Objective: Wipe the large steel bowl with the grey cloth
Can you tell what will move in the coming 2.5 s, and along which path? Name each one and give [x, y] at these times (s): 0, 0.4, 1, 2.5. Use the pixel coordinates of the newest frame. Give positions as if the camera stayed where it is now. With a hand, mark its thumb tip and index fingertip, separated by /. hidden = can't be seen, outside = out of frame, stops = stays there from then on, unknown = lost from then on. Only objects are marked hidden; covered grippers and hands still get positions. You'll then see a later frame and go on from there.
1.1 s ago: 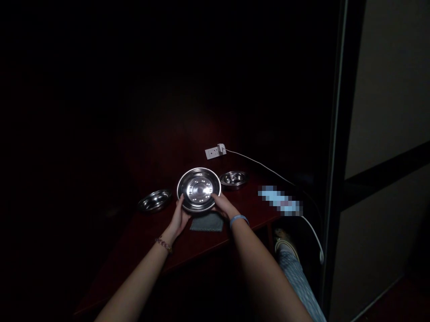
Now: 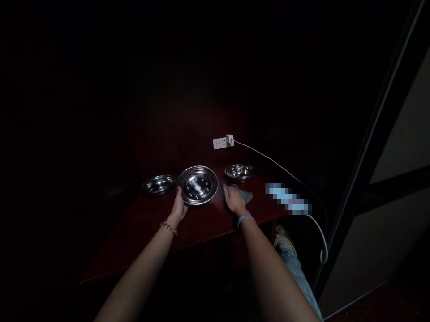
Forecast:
large steel bowl: [198, 185] [204, 192] [209, 191] [201, 186]
grey cloth: [239, 194] [219, 174] [207, 190] [198, 195]
left hand: [181, 186]/[188, 183] [190, 186]/[198, 187] [190, 185]/[200, 185] [187, 184]/[191, 182]
right hand: [224, 187]/[221, 186] [217, 174]/[216, 167] [194, 202]/[192, 196] [188, 204]/[192, 203]

